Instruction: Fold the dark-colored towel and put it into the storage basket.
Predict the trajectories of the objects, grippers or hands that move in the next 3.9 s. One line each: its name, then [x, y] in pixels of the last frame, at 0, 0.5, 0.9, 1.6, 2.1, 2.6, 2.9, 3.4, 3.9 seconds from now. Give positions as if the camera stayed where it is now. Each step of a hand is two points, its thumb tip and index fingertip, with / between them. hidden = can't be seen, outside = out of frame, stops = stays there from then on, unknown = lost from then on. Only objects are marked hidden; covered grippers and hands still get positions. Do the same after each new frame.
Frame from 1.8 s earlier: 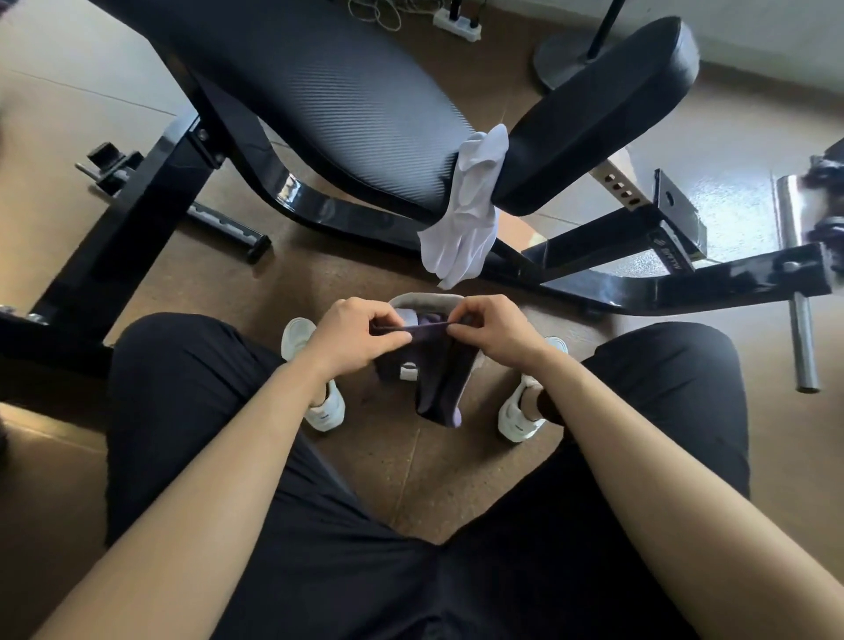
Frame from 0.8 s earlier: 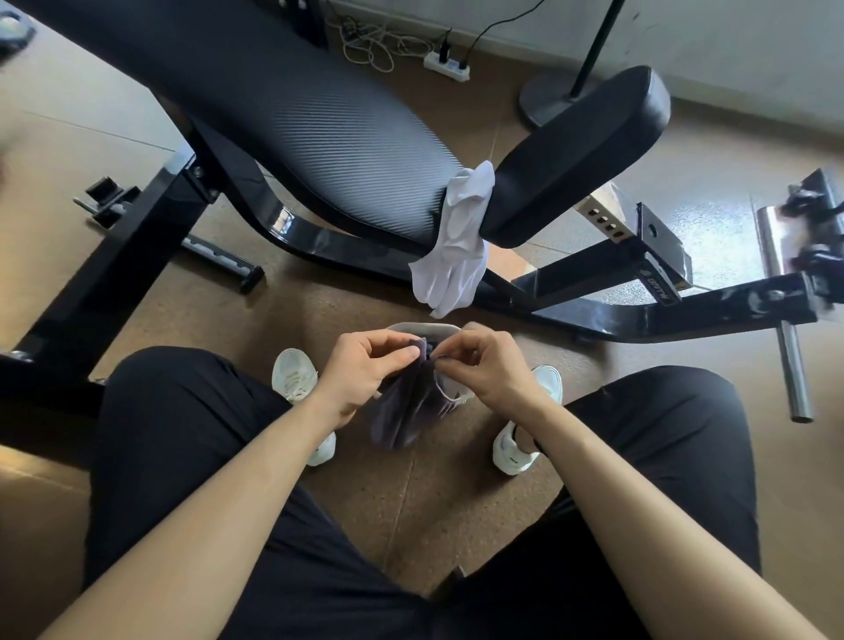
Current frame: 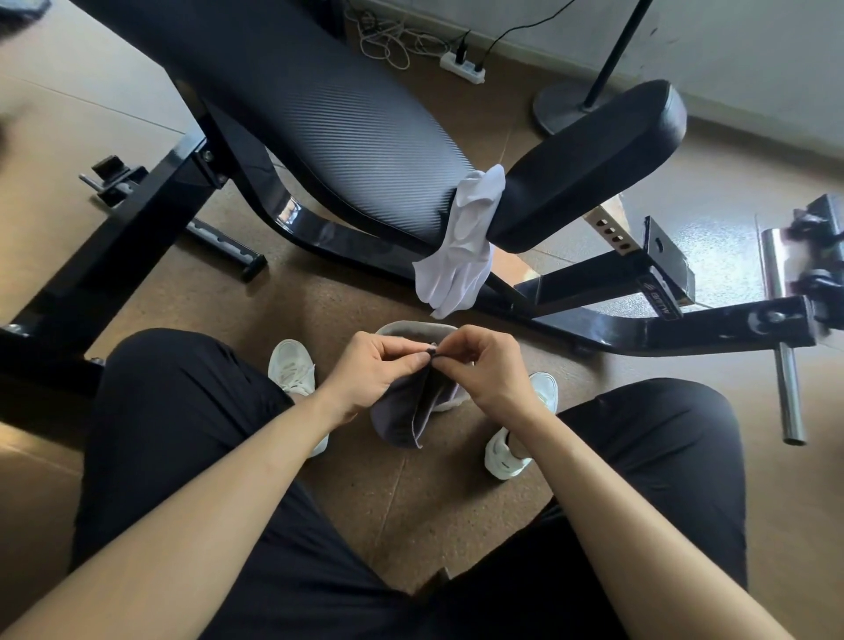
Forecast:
dark purple towel: [410, 402] [415, 403] [405, 370] [415, 364] [433, 360] [438, 357] [439, 364] [440, 387] [430, 372]
left hand: [421, 359]/[432, 344] [416, 355]/[426, 349] [351, 303]/[361, 301] [323, 297]/[331, 293] [335, 318]/[341, 316] [334, 312]/[336, 309] [375, 323]/[377, 318] [423, 347]/[428, 335] [412, 338]/[415, 324]
right hand: [436, 364]/[440, 356] [431, 378]/[446, 354] [462, 401]/[465, 384] [509, 368]/[517, 369] [539, 345]/[544, 339] [536, 331]/[539, 336] [507, 332]/[506, 336] [443, 353]/[435, 347] [452, 354]/[441, 331]

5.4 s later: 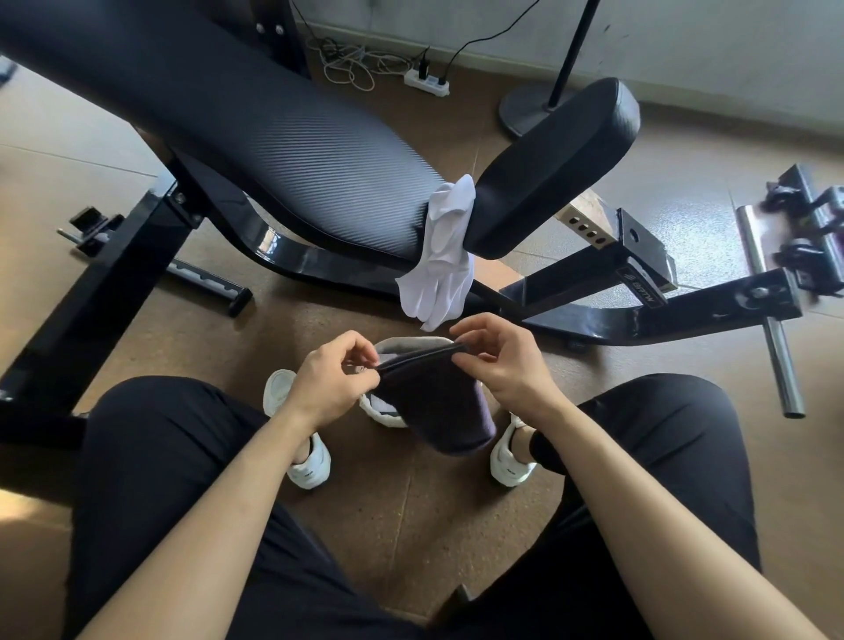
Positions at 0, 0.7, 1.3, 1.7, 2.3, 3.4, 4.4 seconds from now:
dark purple towel: [435, 395] [414, 396] [361, 373] [366, 370] [376, 355] [420, 375] [398, 362]
left hand: [375, 378]/[378, 362] [415, 349]/[416, 349] [273, 311]/[283, 319] [264, 325]/[259, 330] [274, 321]/[268, 329] [401, 357]/[399, 344] [343, 330]/[362, 319]
right hand: [456, 359]/[453, 335] [436, 395]/[429, 379] [462, 400]/[459, 394] [480, 374]/[497, 369] [503, 340]/[513, 337] [452, 345]/[443, 341] [446, 356]/[447, 312]

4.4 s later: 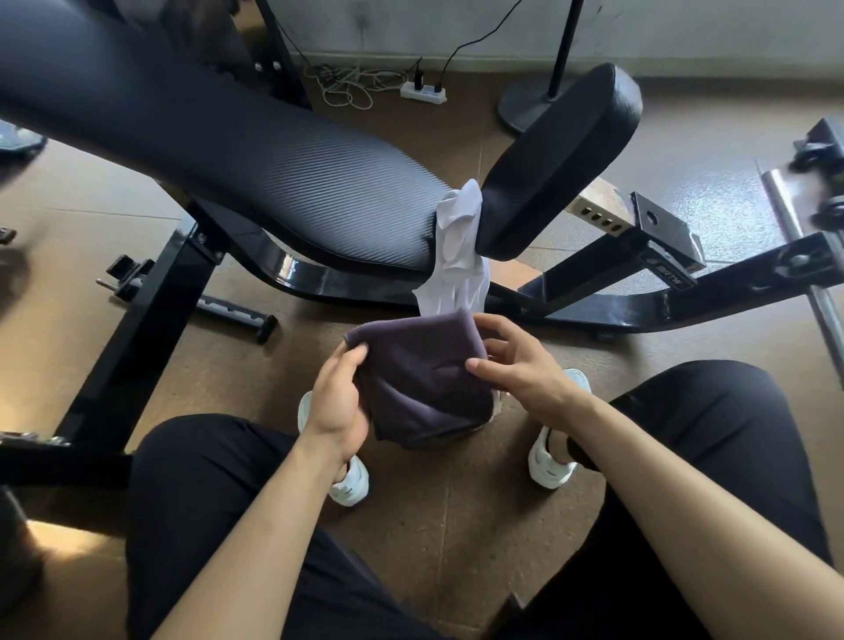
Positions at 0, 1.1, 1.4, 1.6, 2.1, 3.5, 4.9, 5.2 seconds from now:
dark purple towel: [421, 376] [437, 374] [435, 375] [433, 378] [410, 365] [422, 377] [477, 377] [475, 371]
left hand: [364, 350]/[381, 337] [440, 407]/[419, 343] [437, 412]/[407, 335] [439, 403]/[421, 334] [410, 355]/[397, 338] [410, 356]/[397, 342] [480, 391]/[469, 369] [480, 388]/[465, 367]
right hand: [468, 365]/[465, 321] [475, 399]/[457, 318] [462, 409]/[443, 330] [454, 413]/[432, 332] [438, 392]/[432, 348] [430, 410]/[419, 346] [501, 387]/[490, 357] [501, 389]/[491, 356]

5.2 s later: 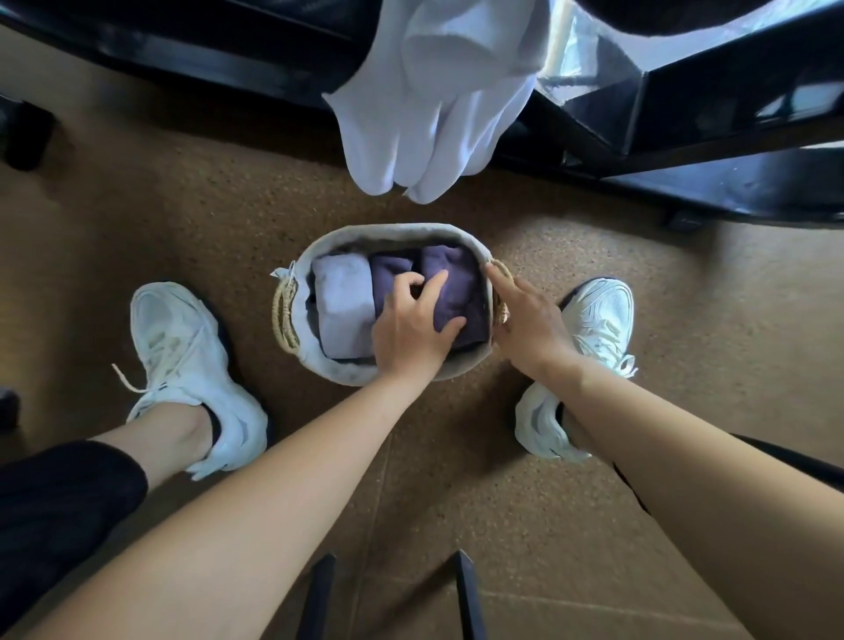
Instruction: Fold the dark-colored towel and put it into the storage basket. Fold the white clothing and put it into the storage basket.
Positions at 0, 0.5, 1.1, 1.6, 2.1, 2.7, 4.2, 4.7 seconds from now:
dark purple towel: [456, 290] [459, 291] [451, 309] [451, 309] [451, 309] [451, 309] [451, 309] hidden
white cloth: [439, 82] [439, 82] [439, 82] outside outside outside [194, 429] [225, 629]
left hand: [460, 316]/[439, 273] [468, 326]/[459, 267] [430, 273]/[430, 247] outside outside unknown
right hand: [498, 323]/[490, 258] [498, 320]/[494, 255] [496, 298]/[495, 273] outside unknown

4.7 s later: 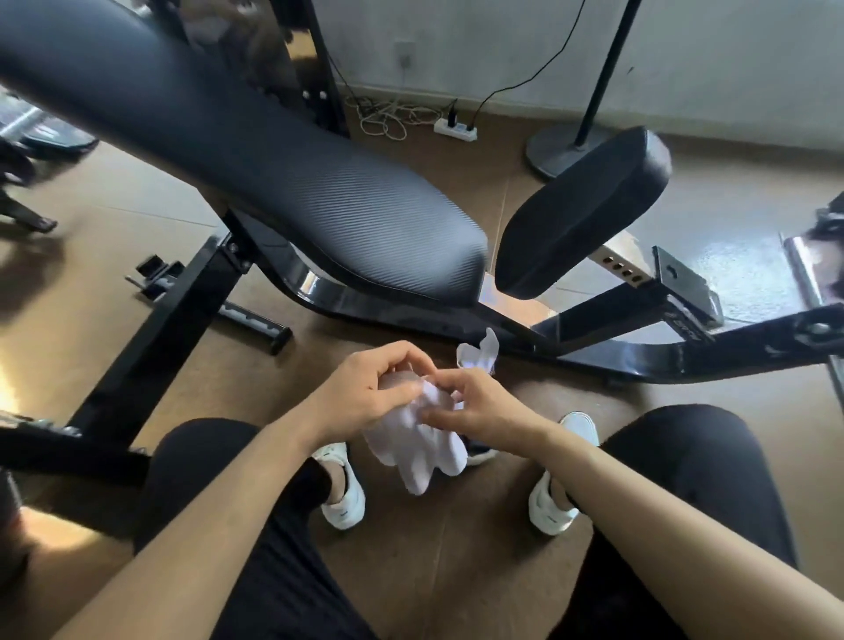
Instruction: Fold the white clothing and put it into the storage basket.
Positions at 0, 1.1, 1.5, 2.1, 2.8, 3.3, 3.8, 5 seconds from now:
white cloth: [413, 437] [431, 475] [419, 470] [403, 417] [437, 424] [453, 465] [463, 440] [453, 436]
left hand: [418, 386]/[434, 378] [440, 450]/[442, 442] [438, 435]/[441, 434] [364, 380]/[369, 382] [372, 392]/[371, 390] [455, 434]/[463, 426] [443, 454]/[442, 446] [423, 409]/[428, 423]
right hand: [414, 409]/[416, 401] [478, 480]/[462, 470] [433, 450]/[439, 446] [496, 459]/[498, 456] [536, 396]/[536, 395] [460, 439]/[458, 423] [520, 401]/[525, 401] [530, 401]/[537, 396]

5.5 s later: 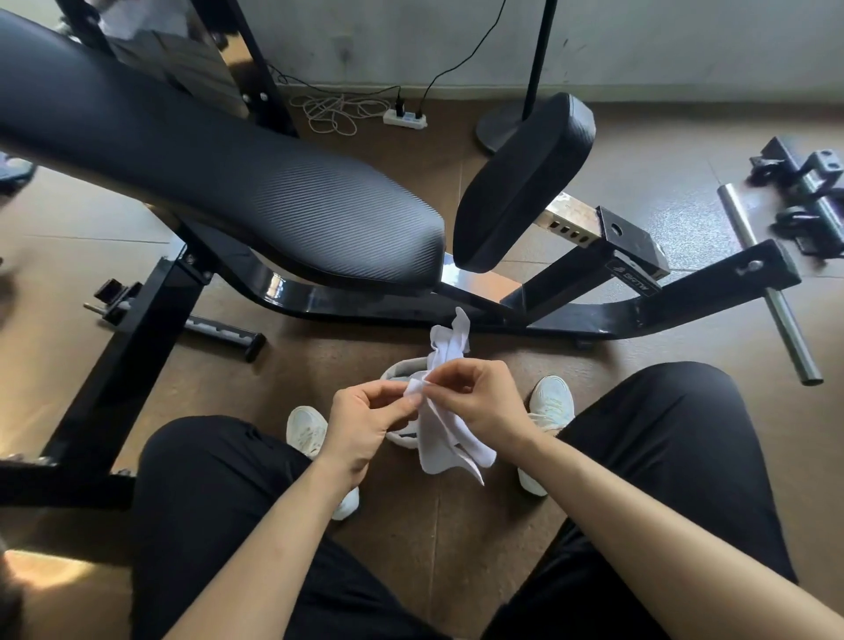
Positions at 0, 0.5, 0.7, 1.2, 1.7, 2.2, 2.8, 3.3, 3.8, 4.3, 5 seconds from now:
white cloth: [446, 433] [422, 439] [429, 436] [411, 437] [393, 431] [375, 404] [410, 405] [420, 385] [424, 399] [423, 402] [420, 395]
left hand: [419, 397]/[419, 386] [417, 394]/[422, 379] [419, 397]/[422, 384] [391, 397]/[404, 403] [351, 377]/[363, 388] [293, 354]/[305, 351] [324, 384]/[328, 382] [315, 366]/[320, 363] [332, 365]/[334, 370] [409, 380]/[412, 374] [404, 386]/[402, 377]
right hand: [425, 388]/[424, 383] [428, 390]/[424, 382] [430, 396]/[413, 394] [425, 414]/[411, 391] [424, 434]/[431, 428] [477, 416]/[472, 415] [519, 370]/[515, 373] [517, 339]/[517, 337] [497, 338]/[496, 343] [426, 375]/[425, 374] [447, 373]/[453, 329]

